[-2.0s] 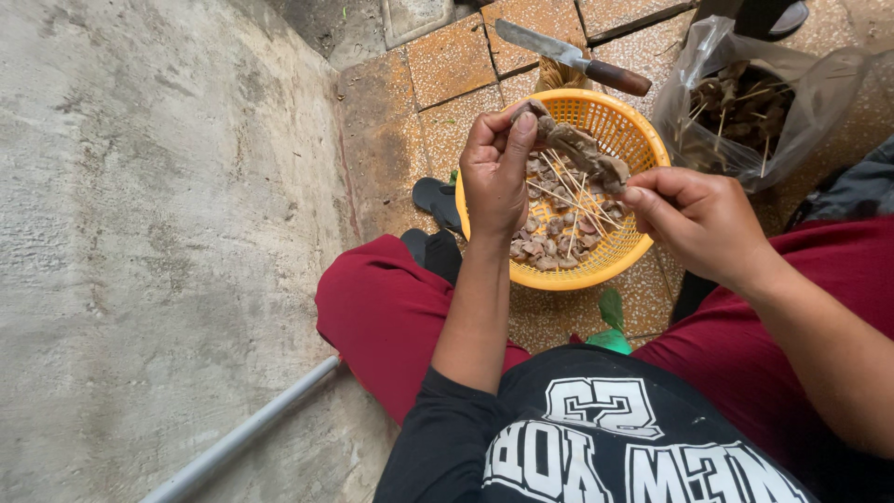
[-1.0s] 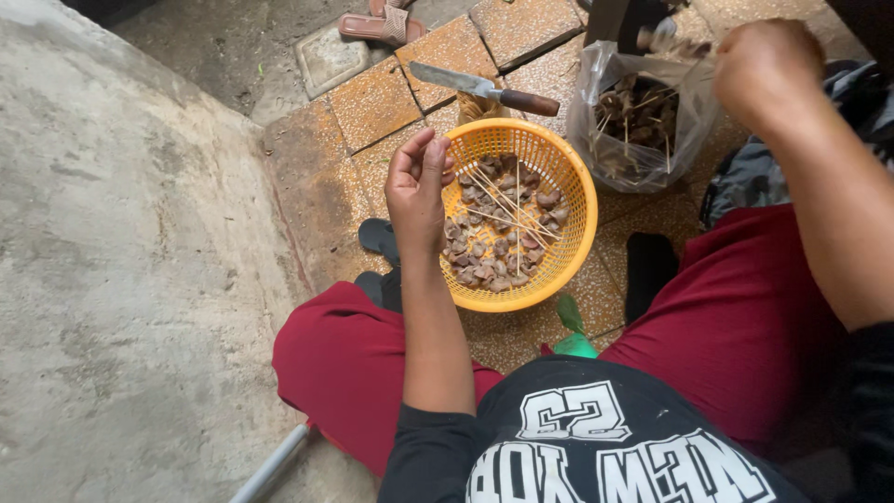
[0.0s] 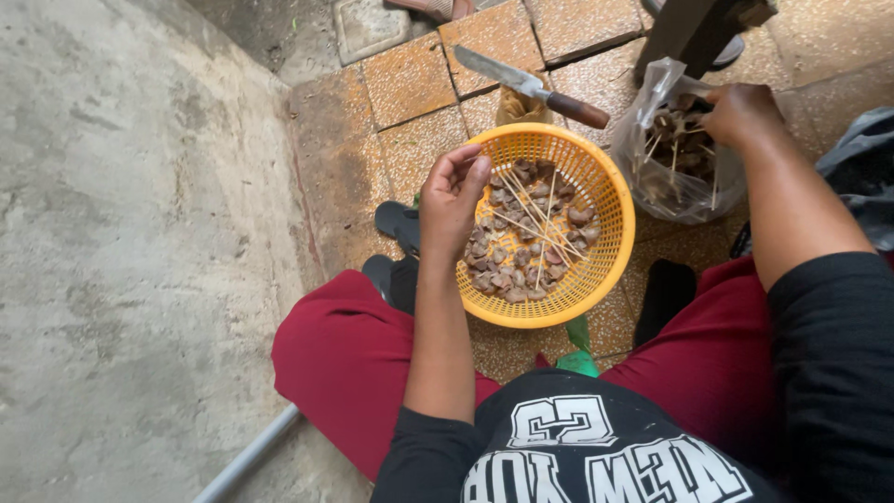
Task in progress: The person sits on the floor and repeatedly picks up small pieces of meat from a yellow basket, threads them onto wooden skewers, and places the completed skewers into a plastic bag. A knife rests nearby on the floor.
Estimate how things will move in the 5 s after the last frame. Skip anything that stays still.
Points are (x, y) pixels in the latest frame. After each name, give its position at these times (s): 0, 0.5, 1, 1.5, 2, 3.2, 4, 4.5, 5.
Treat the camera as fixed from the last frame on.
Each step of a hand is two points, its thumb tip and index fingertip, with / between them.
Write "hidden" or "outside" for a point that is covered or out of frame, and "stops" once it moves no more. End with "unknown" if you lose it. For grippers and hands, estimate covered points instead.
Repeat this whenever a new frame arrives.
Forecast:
thin wooden skewer: hidden (553, 225) (551, 223) (614, 217) (543, 217) (542, 224) (547, 235) (537, 229) (528, 265)
thick grey-brown meat piece: hidden hidden hidden hidden (478, 186) (477, 177) (506, 196) (489, 198) (496, 243)
left hand: (484, 165)/(480, 149) (470, 171)/(463, 156) (471, 184)/(465, 173) (471, 221)/(467, 223) (489, 190)/(489, 175) (478, 182)/(469, 146) (515, 203)/(508, 169) (530, 215)/(512, 161) (486, 210)/(499, 223)
right hand: (718, 114)/(712, 99) (550, 191)/(576, 189) (555, 172)/(559, 181) (611, 175)/(606, 176) (579, 238)/(562, 218) (577, 259)/(554, 223) (583, 266)/(558, 233) (568, 255)/(545, 233) (575, 294)/(549, 265)

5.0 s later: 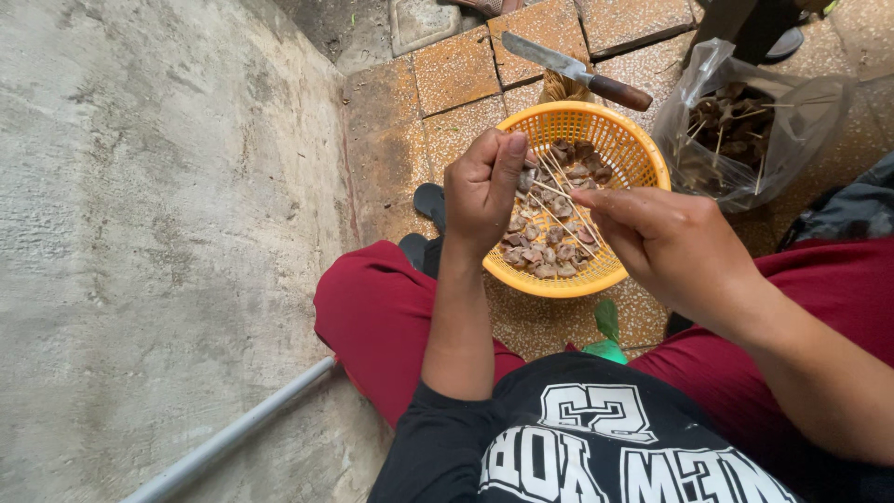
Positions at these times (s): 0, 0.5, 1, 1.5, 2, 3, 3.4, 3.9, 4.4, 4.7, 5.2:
thin wooden skewer: (555, 191) (559, 196) (561, 200) (552, 168) (554, 138) (624, 124) (622, 139) (592, 165) (599, 146) (606, 139) (610, 146)
thick grey-brown meat piece: (525, 175) (539, 183) (551, 196) (547, 165) (569, 153) (651, 142) (650, 150) (615, 174) (624, 157) (630, 151) (631, 153)
flat grey meat piece: hidden hidden hidden hidden hidden hidden hidden (527, 145) (548, 119) (553, 116) (564, 130)
left hand: (518, 138)/(529, 157) (517, 152)/(539, 169) (529, 158)/(547, 169) (536, 139)/(548, 150) (594, 147)/(591, 155) (509, 195)/(521, 180) (513, 184)/(522, 174) (520, 145)/(526, 137) (542, 128)/(541, 118) (550, 124)/(547, 114) (559, 137)/(561, 130)
right hand: (598, 221)/(574, 191) (602, 231)/(580, 197) (591, 226)/(585, 206) (595, 199)/(593, 183) (600, 182)/(597, 193) (689, 161)/(685, 146) (685, 173)/(684, 156) (650, 191)/(647, 176) (654, 180)/(652, 162) (656, 174)/(655, 157) (661, 174)/(657, 159)

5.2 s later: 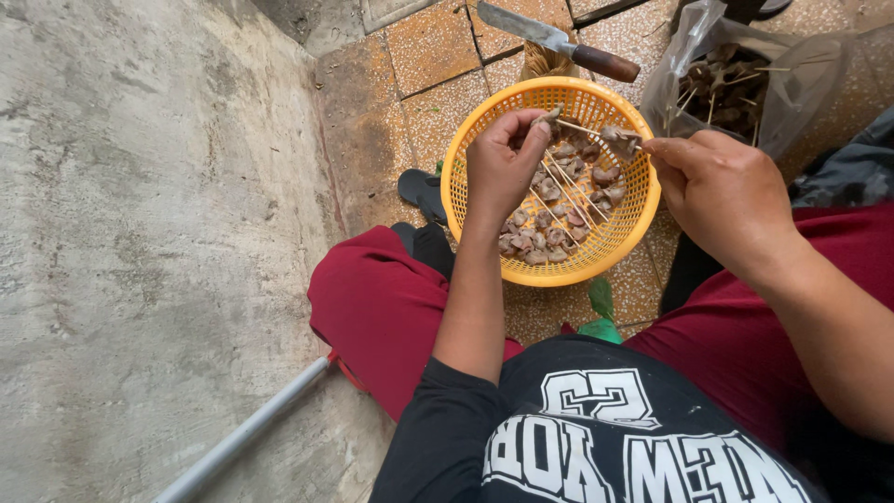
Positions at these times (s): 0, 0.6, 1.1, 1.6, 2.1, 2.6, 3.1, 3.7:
thin wooden skewer: (598, 134) (585, 152) (583, 156) (580, 156) (579, 143) stops
thick grey-brown meat piece: (620, 141) (610, 161) (610, 166) (604, 167) (597, 156) (600, 148) (601, 163) (608, 156)
flat grey meat piece: (549, 119) (543, 135) (534, 139) (560, 149) (562, 134) (563, 127) (567, 133) (575, 142)
left hand: (544, 127)/(546, 119) (525, 131)/(535, 121) (508, 145)/(528, 123) (536, 152)/(555, 134) (544, 141)/(557, 121) (576, 142)/(577, 125) (582, 154)/(583, 137) (514, 180)/(506, 181)
right hand: (653, 162)/(648, 146) (653, 172)/(648, 160) (653, 175)/(647, 165) (644, 178)/(638, 168) (635, 174)/(633, 153) (630, 170)/(634, 160) (640, 177)/(625, 188) (637, 170)/(637, 158)

